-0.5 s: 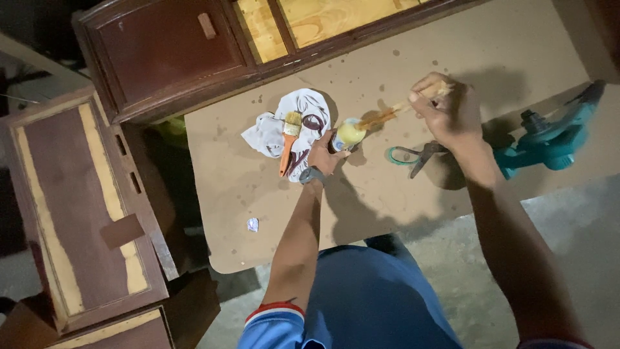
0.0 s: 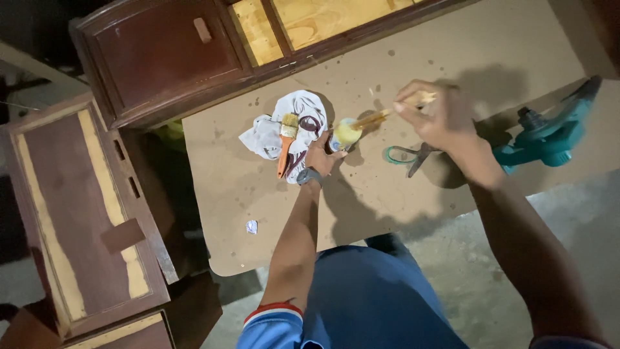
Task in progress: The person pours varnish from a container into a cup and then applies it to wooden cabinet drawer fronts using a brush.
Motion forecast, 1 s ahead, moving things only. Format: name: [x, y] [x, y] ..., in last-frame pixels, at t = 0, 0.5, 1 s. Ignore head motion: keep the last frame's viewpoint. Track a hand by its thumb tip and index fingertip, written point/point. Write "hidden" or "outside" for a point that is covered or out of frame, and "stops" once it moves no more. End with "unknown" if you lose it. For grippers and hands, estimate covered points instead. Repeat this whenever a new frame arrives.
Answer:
wooden stirring stick: [389, 111] [381, 109] [376, 119]
right hand: [399, 103]/[392, 101] [387, 99]/[381, 99] [382, 108]/[383, 112]

